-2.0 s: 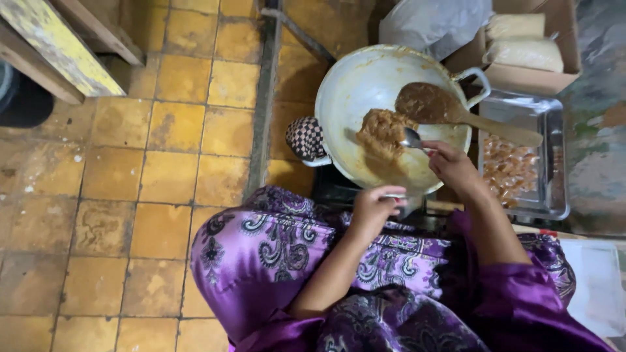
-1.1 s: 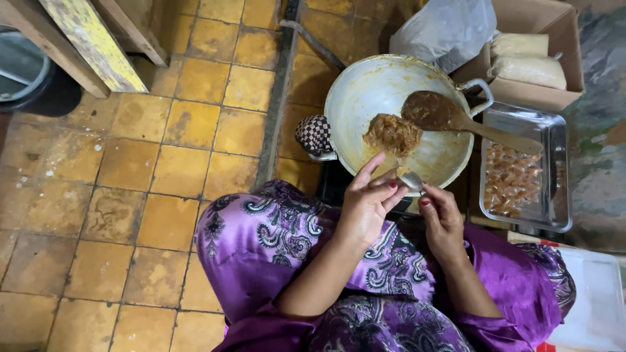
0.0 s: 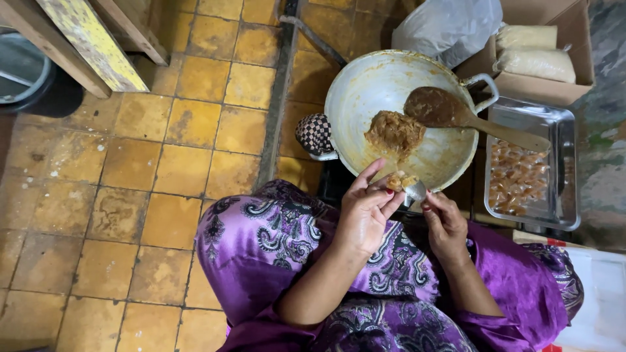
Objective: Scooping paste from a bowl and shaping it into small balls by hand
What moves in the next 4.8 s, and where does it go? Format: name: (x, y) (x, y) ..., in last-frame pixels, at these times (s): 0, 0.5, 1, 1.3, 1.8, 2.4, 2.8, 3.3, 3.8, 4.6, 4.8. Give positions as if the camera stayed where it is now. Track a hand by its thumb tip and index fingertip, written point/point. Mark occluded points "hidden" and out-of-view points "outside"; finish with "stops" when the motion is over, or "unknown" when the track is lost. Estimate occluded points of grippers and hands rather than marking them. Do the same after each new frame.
small metal spoon: (418, 192) (413, 177) (409, 164) (421, 169) stops
small ball of brown paste: (399, 181) (378, 170) (379, 169) (393, 183) (414, 201) (430, 208) (460, 205) (498, 242) (526, 282) (512, 258) (486, 254)
left hand: (392, 190)/(382, 161) (376, 179)/(361, 154) (371, 176)/(363, 158) (380, 178)/(382, 169) (398, 199)/(406, 188) (433, 217)/(436, 195) (461, 212)/(463, 193) (494, 251)/(499, 228) (525, 293)/(528, 266) (512, 267)/(519, 231) (488, 247)/(492, 236)
right hand: (424, 207)/(427, 193) (458, 176)/(458, 166) (414, 168)/(406, 163) (408, 190)/(405, 177) (430, 207)/(420, 196) (449, 232)/(458, 207) (475, 225)/(478, 218) (522, 255)/(533, 207) (566, 304)/(500, 210) (524, 255)/(520, 246) (504, 249)/(495, 249)

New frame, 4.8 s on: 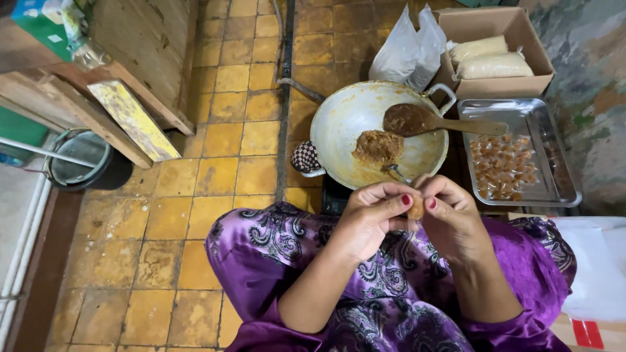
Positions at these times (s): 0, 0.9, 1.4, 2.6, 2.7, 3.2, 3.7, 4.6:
small ball of brown paste: (415, 208) (402, 178) (404, 177) (413, 190) (411, 202) (405, 249) (409, 211) (418, 209)
left hand: (409, 199)/(416, 193) (392, 173)/(394, 162) (395, 177)/(398, 164) (408, 198)/(406, 192) (407, 191)/(410, 182) (391, 196)/(401, 190) (389, 202)/(388, 186) (411, 213)/(412, 201)
right hand: (426, 201)/(425, 205) (404, 188)/(407, 167) (411, 184)/(409, 166) (423, 193)/(417, 180) (424, 190)/(416, 178) (422, 192)/(409, 187) (442, 184)/(409, 169) (429, 215)/(426, 202)

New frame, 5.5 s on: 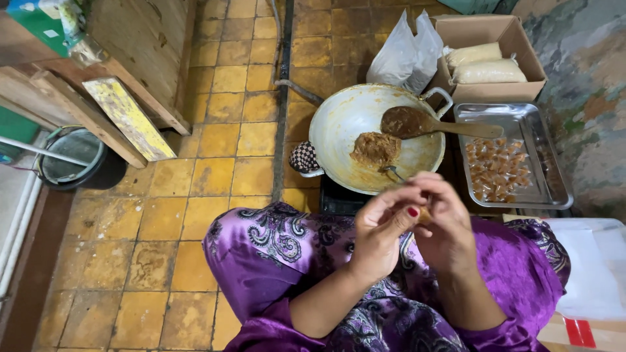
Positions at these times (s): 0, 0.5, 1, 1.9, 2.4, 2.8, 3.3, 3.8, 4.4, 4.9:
small metal spoon: (394, 173) (394, 173) (394, 173) (394, 173) (394, 173) (394, 173) (394, 173) (394, 173) (389, 166) (370, 154)
clear plastic wrapper: hidden hidden hidden hidden hidden (575, 288) (491, 248) (395, 202) (386, 212) (384, 205)
left hand: (414, 207)/(417, 196) (420, 212)/(419, 200) (416, 203)/(415, 197) (381, 189)/(380, 179) (384, 190)/(386, 184) (385, 191)/(388, 184) (422, 212)/(425, 201) (374, 192)/(379, 196) (375, 213)/(377, 207) (372, 209)/(369, 195)
right hand: (434, 207)/(422, 201) (430, 212)/(428, 206) (423, 206)/(418, 204) (605, 185)/(608, 175) (568, 271)/(576, 265) (605, 270)/(594, 268) (595, 233)/(592, 235) (404, 197)/(406, 195) (398, 174)/(399, 169) (383, 171)/(379, 163)

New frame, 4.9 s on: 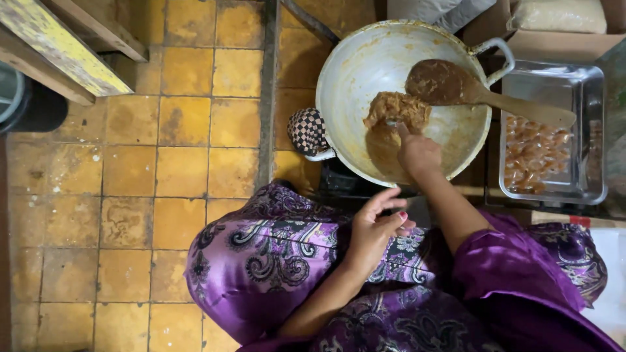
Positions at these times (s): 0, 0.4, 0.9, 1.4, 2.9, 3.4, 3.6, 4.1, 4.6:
small metal spoon: (394, 124) (394, 128) (396, 131) (396, 138) (394, 134) (391, 143) (393, 143) (401, 141) (393, 140)
left hand: (404, 216)/(398, 194) (407, 217)/(406, 203) stops
right hand: (406, 146)/(401, 133) (403, 143)/(400, 129) (405, 144)/(407, 136) (404, 147)/(398, 135) (405, 146)/(399, 137) (406, 150)/(397, 139) (406, 151)/(400, 144) (414, 153)/(409, 149) (406, 157)/(400, 145)

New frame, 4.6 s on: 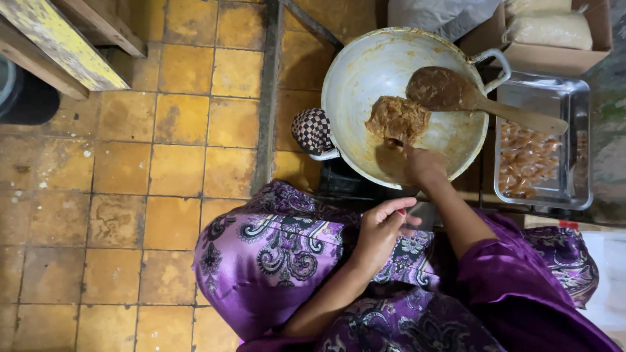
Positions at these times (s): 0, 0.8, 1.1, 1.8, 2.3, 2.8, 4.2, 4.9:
small metal spoon: (396, 144) (402, 152) (394, 149) (410, 142) (444, 178) (446, 192) (421, 153) (432, 163)
small ball of brown paste: (389, 143) (392, 150) (387, 149) (398, 138) (425, 175) (438, 186) (412, 179) (420, 193)
clear plastic wrapper: (423, 214) (421, 217) (422, 219) (412, 209) (413, 187) (425, 196) (414, 183) (417, 202)
left hand: (405, 212)/(415, 200) (406, 217)/(413, 200) (406, 219)/(414, 203) (399, 213)/(404, 194) (416, 197)/(408, 169) (437, 207)/(422, 168) (407, 195)/(384, 158) (403, 188)/(405, 181)
right hand: (408, 161)/(401, 149) (412, 166)/(406, 158) (407, 162)/(399, 155) (433, 165)/(421, 150) (463, 213)/(464, 185) (458, 220)/(465, 197) (433, 165)/(427, 159) (434, 201)/(429, 186)

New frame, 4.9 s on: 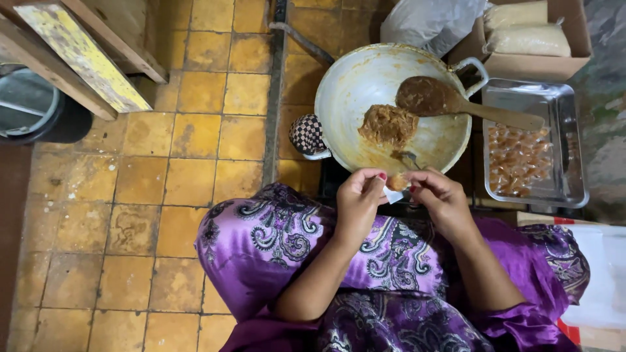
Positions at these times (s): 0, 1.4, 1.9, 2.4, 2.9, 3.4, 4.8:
small ball of brown paste: (397, 182) (433, 181) (485, 212) (486, 217) (479, 207) (463, 213) (459, 190)
clear plastic wrapper: (395, 191) (437, 186) (484, 214) (486, 217) (480, 208) (462, 215) (459, 190)
left hand: (381, 178)/(384, 172) (444, 189)/(438, 169) (478, 217)/(477, 197) (490, 223)/(487, 201) (474, 209)/(474, 189) (456, 204)/(463, 195) (447, 189)/(451, 174)
right hand: (411, 190)/(405, 176) (454, 196)/(460, 192) (511, 223)/(487, 177) (515, 215)/(479, 168) (500, 212)/(504, 206) (478, 201)/(469, 202) (464, 200)/(467, 181)

